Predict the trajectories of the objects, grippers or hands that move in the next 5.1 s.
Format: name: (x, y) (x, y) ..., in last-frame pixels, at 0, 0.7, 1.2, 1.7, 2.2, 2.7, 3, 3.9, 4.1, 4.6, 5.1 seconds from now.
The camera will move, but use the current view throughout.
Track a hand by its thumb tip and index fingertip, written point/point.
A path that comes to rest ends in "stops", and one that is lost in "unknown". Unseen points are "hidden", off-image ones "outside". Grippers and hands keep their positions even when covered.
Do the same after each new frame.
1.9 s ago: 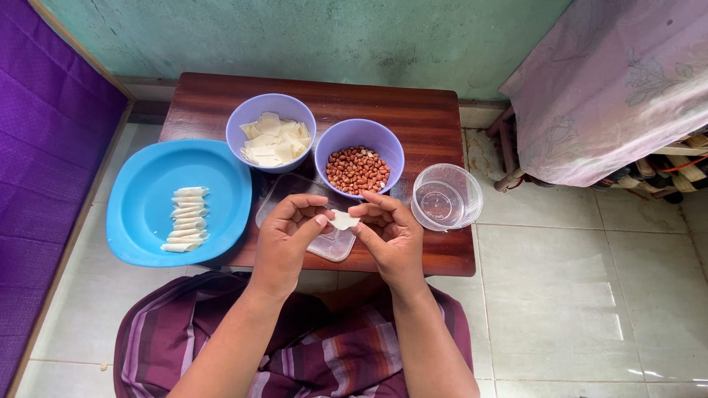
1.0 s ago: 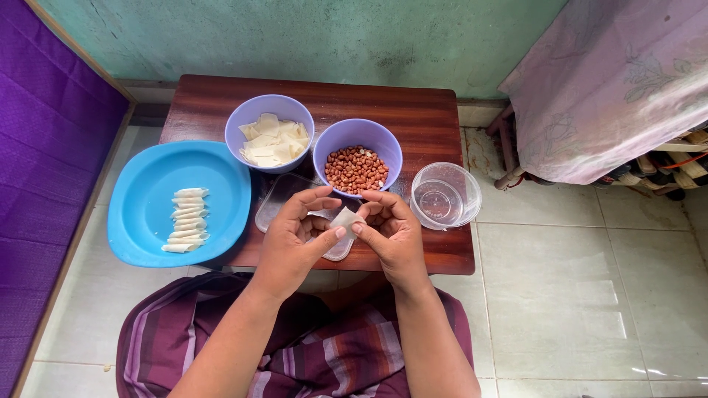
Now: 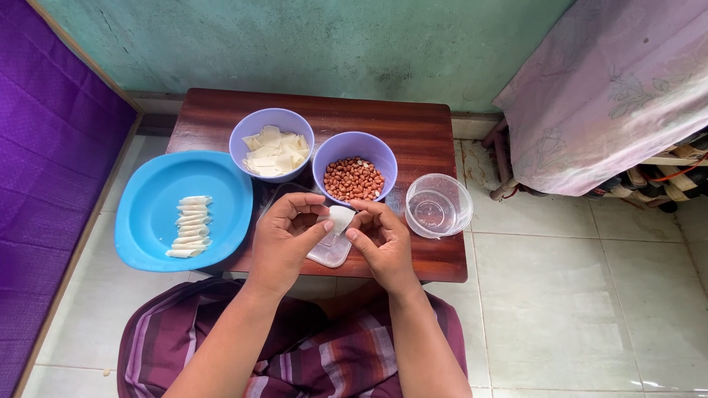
small white square pastry wrapper: (341, 219) (339, 219) (313, 243) (305, 226) (307, 226) (304, 230) stops
left hand: (332, 225)/(323, 201) (341, 232)/(339, 218) (303, 240)/(313, 238) (298, 229)/(307, 227) (295, 241)/(308, 229) (301, 239)/(303, 225) (298, 245)/(304, 222) (300, 239)/(305, 219) (303, 241)/(309, 227) (300, 240)/(309, 229) (300, 239)/(305, 216)
right hand: (346, 230)/(351, 203) (348, 226)/(358, 202) (325, 253)/(325, 205) (312, 253)/(318, 228) (310, 251)/(319, 231) (310, 252)/(320, 229) (310, 251)/(319, 227) (312, 251)/(318, 228) (308, 251)/(318, 213) (311, 251)/(315, 226) (313, 250)/(316, 225)

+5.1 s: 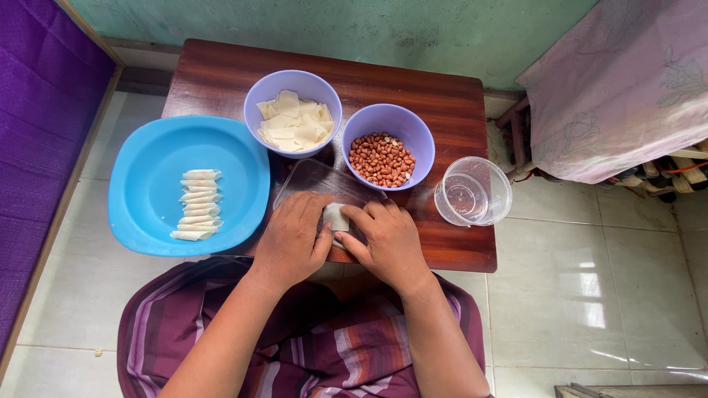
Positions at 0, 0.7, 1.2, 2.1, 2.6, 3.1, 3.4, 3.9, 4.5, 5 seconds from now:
small white square pastry wrapper: (335, 218) (335, 218) (340, 220) (336, 217) (341, 218) (341, 224) (340, 234) (351, 225) (352, 215) (352, 214)
left hand: (328, 224)/(334, 199) (327, 221)/(330, 195) (331, 221)/(333, 209) (333, 217)/(321, 209) (336, 222)/(334, 210) (334, 230)/(342, 211) (329, 233)/(339, 228) (341, 223)/(351, 217) (355, 225)/(351, 202) (347, 221)/(341, 193)
right hand: (340, 236)/(344, 208) (339, 236)/(345, 213) (340, 236)/(344, 213) (341, 236)/(346, 216) (340, 235)/(345, 217) (342, 237)/(347, 220) (344, 232)/(347, 202) (354, 233)/(357, 227) (359, 218)/(361, 214) (360, 218)/(362, 210)

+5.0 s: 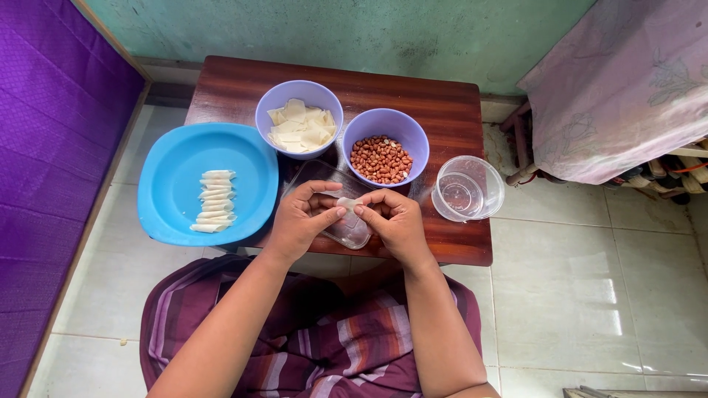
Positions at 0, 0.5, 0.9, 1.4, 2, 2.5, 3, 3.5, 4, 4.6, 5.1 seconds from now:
left hand: (343, 212)/(339, 187) (347, 210)/(343, 192) (349, 216)/(341, 192) (352, 218)/(350, 198) (353, 217)/(351, 201) (356, 220)/(354, 204) (350, 217)/(338, 205) (348, 218)/(341, 206) (349, 217)/(342, 195) (348, 214)/(342, 195) (352, 212)/(347, 185)
right hand: (356, 210)/(357, 203) (353, 216)/(355, 211) (353, 216)/(357, 203) (352, 213)/(355, 195) (354, 211)/(356, 191) (360, 211)/(367, 180) (359, 211)/(361, 193) (354, 214)/(356, 196) (351, 212)/(356, 190) (346, 216)/(351, 189) (349, 212)/(349, 198)

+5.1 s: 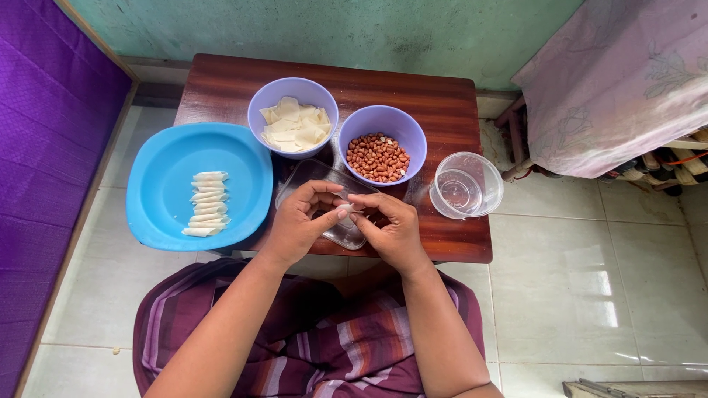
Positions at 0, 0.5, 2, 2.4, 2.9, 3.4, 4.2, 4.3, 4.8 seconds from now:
left hand: (350, 215)/(344, 188) (345, 213)/(343, 188) (347, 212)/(348, 202) (345, 212)/(346, 204) (345, 216)/(343, 199) (345, 213)/(347, 205) (338, 225)/(336, 222) stops
right hand: (347, 215)/(347, 201) (347, 212)/(347, 199) (350, 211)/(350, 207) (349, 215)/(348, 211) (353, 212)/(351, 207) (352, 213)/(349, 209) (355, 217)/(355, 213) (357, 220)/(354, 214) (370, 225)/(368, 221)

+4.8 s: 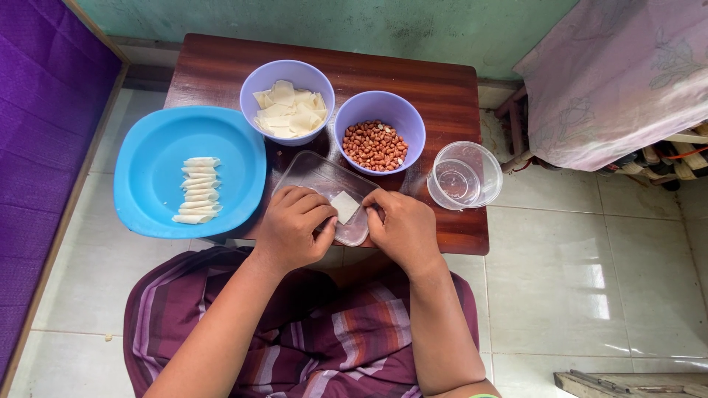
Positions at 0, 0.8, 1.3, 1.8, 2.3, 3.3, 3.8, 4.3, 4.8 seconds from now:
left hand: (337, 216)/(333, 213) (341, 224)/(342, 214) (356, 163)/(358, 159) (371, 138)/(376, 135) (370, 136)/(374, 117) (362, 207)/(358, 196) (340, 233)/(342, 228) (342, 218)/(342, 218) (347, 215)/(347, 214)
right hand: (369, 213)/(367, 209) (353, 212)/(352, 204) (399, 149)/(392, 137) (401, 149)/(384, 118) (401, 141)/(380, 103) (367, 211)/(366, 210) (366, 218)/(368, 214) stops

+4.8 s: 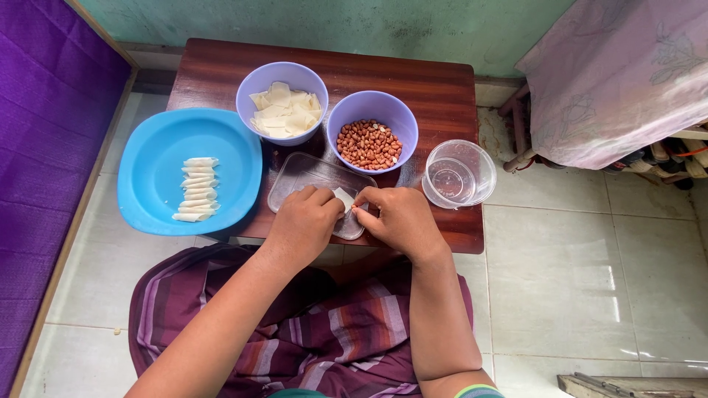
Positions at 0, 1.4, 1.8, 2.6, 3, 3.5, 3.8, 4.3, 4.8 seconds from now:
small white square pastry wrapper: (343, 200) (332, 216) (332, 212) (335, 219) (336, 216) (335, 214) (336, 214) stops
red-skinned peanut: (353, 207) (340, 209) (342, 208) (337, 214) hidden hidden hidden hidden hidden
left hand: (339, 210)/(339, 209) (327, 221)/(330, 188) (326, 218)/(325, 191) (330, 221)/(338, 193) (334, 221)/(338, 192) (333, 221)/(335, 191) (335, 220)/(335, 187) (335, 212)/(334, 189) (341, 214)/(337, 189)
right hand: (353, 212)/(362, 208) (338, 217)/(341, 207) (342, 217)/(345, 209) (343, 222)/(342, 216) (343, 221)/(342, 212) (342, 215)/(337, 210) (342, 215)/(339, 210) (349, 212)/(343, 210) (350, 212)/(344, 209)

